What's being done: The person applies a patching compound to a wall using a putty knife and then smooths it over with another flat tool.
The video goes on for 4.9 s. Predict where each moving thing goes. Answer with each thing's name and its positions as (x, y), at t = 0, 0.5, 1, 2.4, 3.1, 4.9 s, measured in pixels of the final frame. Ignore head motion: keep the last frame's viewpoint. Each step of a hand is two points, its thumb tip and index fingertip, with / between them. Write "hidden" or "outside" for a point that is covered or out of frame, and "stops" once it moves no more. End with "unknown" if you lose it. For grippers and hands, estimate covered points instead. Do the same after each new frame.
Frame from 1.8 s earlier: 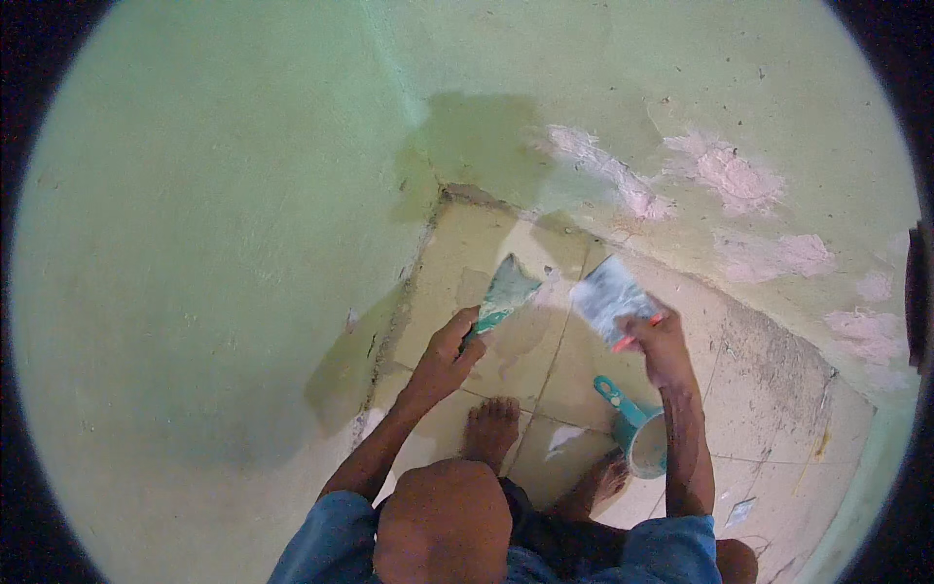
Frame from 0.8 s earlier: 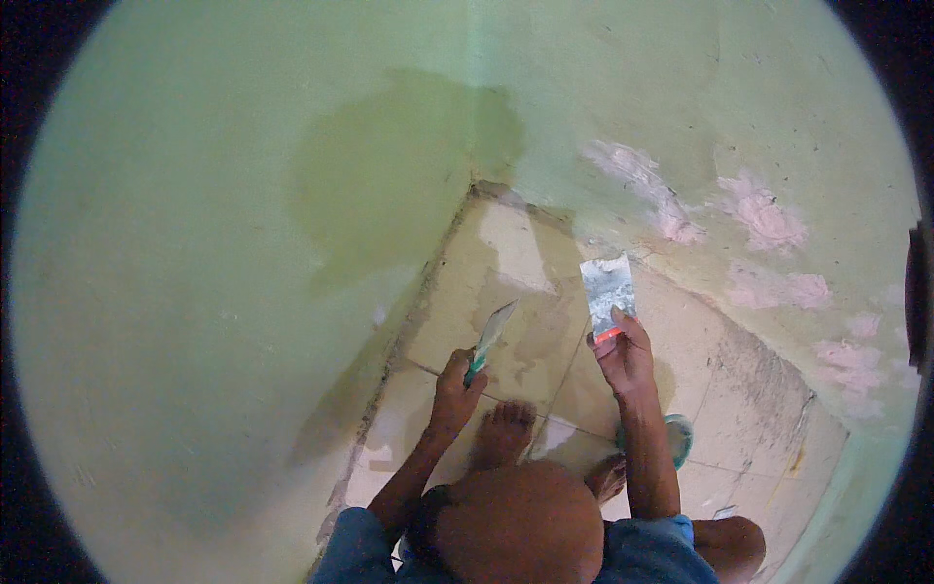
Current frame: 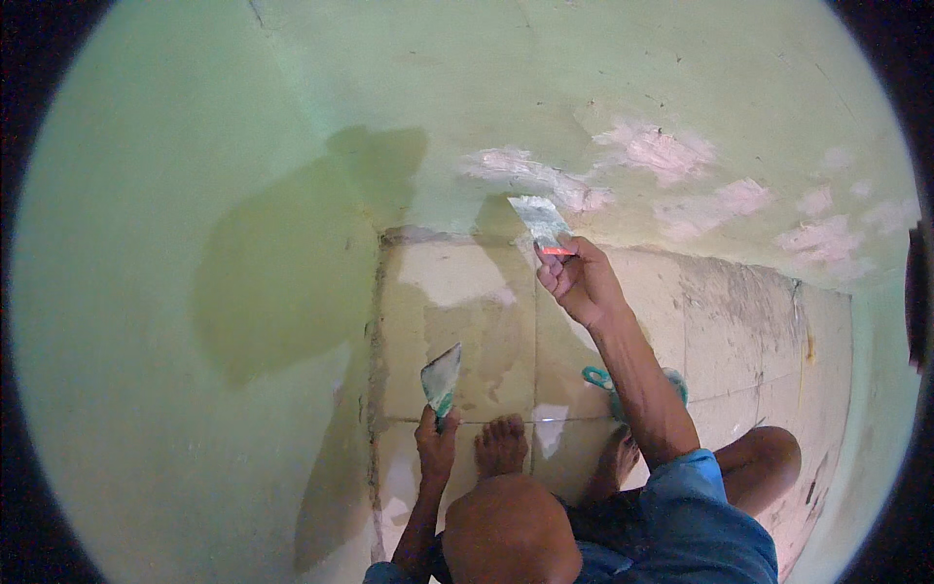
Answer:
green-handled putty knife: (441, 384) (412, 382) (418, 380) (459, 327) (526, 301) (477, 306)
flat metal scraper with orange grip: (543, 226) (539, 174) (558, 228) (631, 238) (736, 269) (772, 201)
left hand: (455, 411)/(449, 409) (426, 413)/(421, 410) (433, 410)/(429, 408) (464, 362)/(462, 363) (519, 353)/(517, 333) (469, 354)/(472, 358)
right hand: (565, 237)/(555, 235) (560, 176)/(543, 171) (580, 235)/(567, 236) (639, 262)/(630, 248) (736, 278)/(735, 274) (755, 213)/(779, 201)

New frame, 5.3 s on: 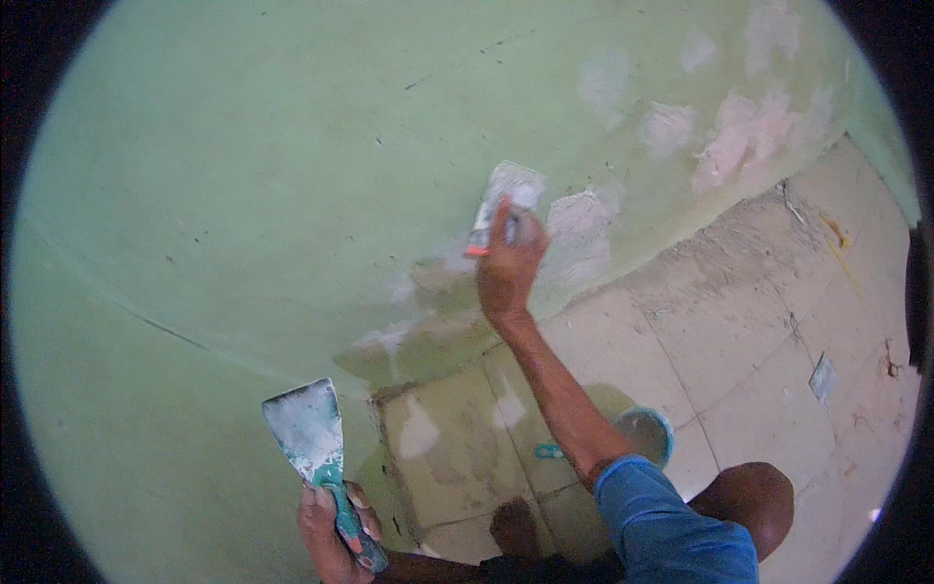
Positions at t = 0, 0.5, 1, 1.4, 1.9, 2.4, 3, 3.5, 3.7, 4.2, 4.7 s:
flat metal scraper with orange grip: (501, 209) (500, 217) (514, 245) (479, 249) (470, 224) (480, 247) (534, 164) (401, 225) (497, 234) (481, 261) (502, 242)
left hand: (310, 494)/(332, 490) (317, 491)/(328, 480) (315, 489)/(333, 485) (327, 483)/(333, 463) (332, 484)/(337, 464) (318, 485)/(326, 463) (315, 494)/(322, 473) (324, 488)/(329, 461) stops
right hand: (500, 233)/(510, 204) (515, 250)/(496, 209) (524, 266)/(507, 233) (495, 273)/(474, 235) (490, 249)/(462, 215) (493, 258)/(462, 224) (536, 202)/(519, 157) (443, 251)/(401, 229) (513, 253)/(479, 227) (494, 278)/(460, 252) (515, 268)/(481, 243)

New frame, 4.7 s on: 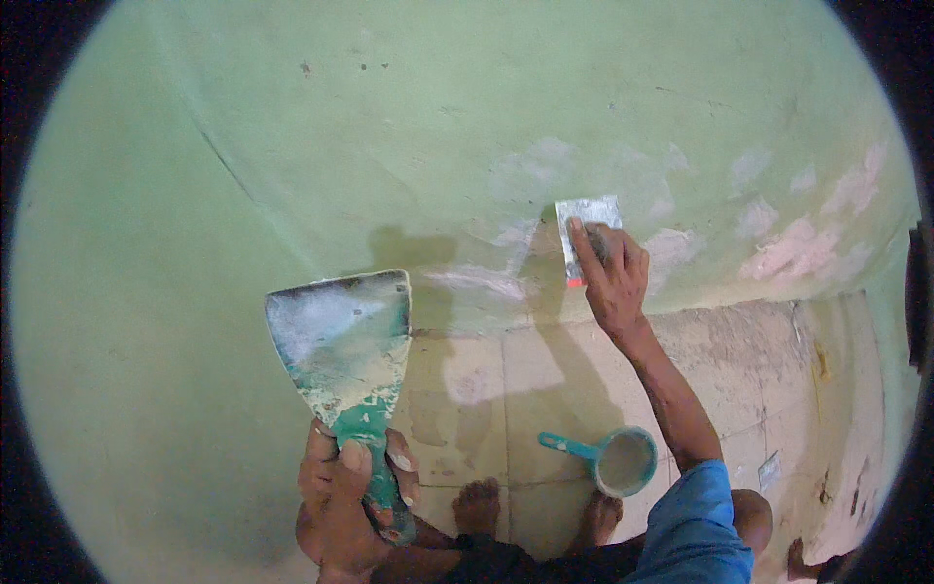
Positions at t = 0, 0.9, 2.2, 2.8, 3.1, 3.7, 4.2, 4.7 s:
green-handled putty knife: (350, 372) (359, 370) (479, 364) (446, 340) (424, 324) (443, 330) (456, 326) (445, 331)
flat metal scraper with orange grip: (588, 234) (527, 205) (588, 284) (570, 308) (668, 309) (677, 224) (641, 228) (660, 240)
left hand: (356, 443)/(358, 405) (363, 443)/(368, 409) (449, 405)/(465, 394) (423, 381)/(417, 350) (418, 375)/(416, 359) (435, 381)/(429, 370) stops
right hand: (586, 263)/(571, 226) (561, 249)/(527, 217) (596, 295)/(584, 290) (608, 316)/(588, 299) (675, 322)/(672, 312) (669, 240)/(686, 226) (634, 249)/(653, 225) (643, 259)/(664, 245)

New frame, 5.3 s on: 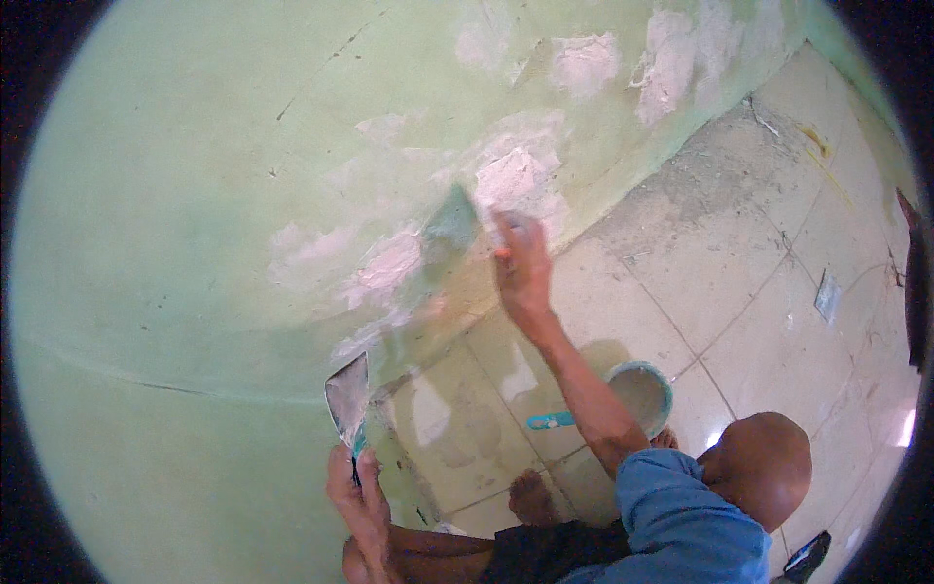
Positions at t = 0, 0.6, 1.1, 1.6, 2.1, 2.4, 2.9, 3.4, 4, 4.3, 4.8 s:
green-handled putty knife: (350, 409) (350, 412) (345, 424) (343, 432) (339, 447) (342, 449) (339, 448) (334, 449) (334, 451) (300, 467) (265, 504)
flat metal scraper with orange grip: (489, 219) (528, 203) (582, 189) (595, 197) (558, 229) (529, 261) (481, 296) (459, 275) (464, 296) (513, 321) (502, 308)
left hand: (363, 455)/(364, 450) (363, 455)/(366, 458) (360, 468)/(361, 457) (357, 475)/(357, 464) (357, 493)/(348, 480) (359, 499)/(348, 483) (355, 498)/(346, 479) (353, 497)/(350, 483) (350, 501)/(347, 489) (325, 519)/(327, 508) (302, 563)/(296, 543)
right hand: (507, 241)/(503, 205) (529, 240)/(529, 201) (569, 209)/(578, 196) (578, 219)/(584, 194) (548, 254)/(551, 232) (521, 278)/(526, 261) (476, 306)/(488, 288) (468, 290)/(476, 268) (463, 320)/(464, 307) (529, 319)/(529, 309) (529, 319)/(513, 289)

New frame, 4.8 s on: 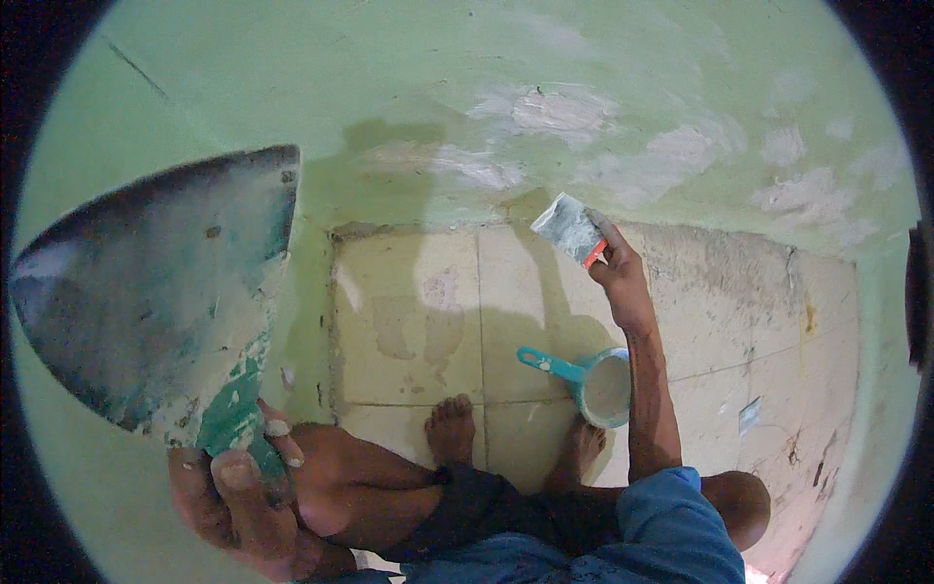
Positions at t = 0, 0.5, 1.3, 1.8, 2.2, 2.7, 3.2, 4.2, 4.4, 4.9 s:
green-handled putty knife: (190, 321) (208, 302) (227, 293) (222, 312) (216, 316) (229, 292) (220, 307) (307, 260) (291, 270) (310, 251)
flat metal scraper with orange grip: (569, 229) (593, 213) (557, 166) (555, 194) (553, 175) (624, 188) (621, 186) (548, 172) (609, 158) (552, 170)
left hand: (226, 460)/(217, 412) (248, 424)/(219, 405) (239, 405)/(246, 397) (239, 444)/(207, 400) (273, 462)/(231, 416) (251, 428)/(226, 375) (242, 429)/(226, 384) (301, 374)/(294, 326) (289, 389)/(281, 340) (300, 380)/(294, 329)
right hand: (591, 256)/(590, 221) (604, 218)/(604, 214) (579, 174)/(595, 175) (573, 215)/(585, 212) (568, 194)/(582, 191) (637, 209)/(648, 211) (625, 206)/(635, 209) (575, 187)/(588, 185) (628, 175)/(642, 172) (582, 185)/(597, 184)

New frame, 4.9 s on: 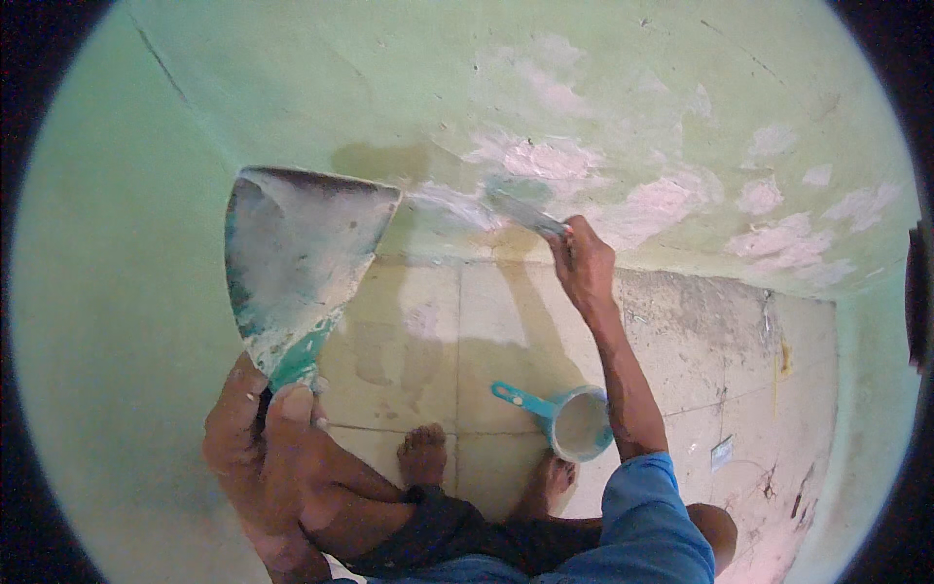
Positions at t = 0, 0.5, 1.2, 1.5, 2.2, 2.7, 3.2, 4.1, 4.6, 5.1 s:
green-handled putty knife: (299, 285) (288, 277) (418, 291) (414, 255) (313, 264) (317, 281) (342, 288) (372, 283) (346, 294) (379, 285)
flat metal scraper with orange grip: (527, 215) (612, 221) (531, 190) (556, 292) (524, 215) (556, 225) (521, 181) (516, 197) (640, 178) (654, 135)
left hand: (284, 397)/(281, 352) (271, 377)/(277, 351) (369, 343)/(384, 332) (378, 327)/(381, 312) (292, 345)/(291, 336) (291, 366)/(284, 360) (307, 372)/(305, 353) (328, 368)/(323, 357) (310, 372)/(307, 375) (347, 374)/(341, 348)
right hand: (554, 231)/(568, 231) (617, 243)/(628, 250) (574, 192)/(572, 201) (555, 295)/(577, 288) (542, 233)/(550, 233) (565, 245)/(576, 253) (548, 196)/(561, 189) (532, 214)/(545, 209) (664, 187)/(677, 181) (692, 160)/(700, 149)

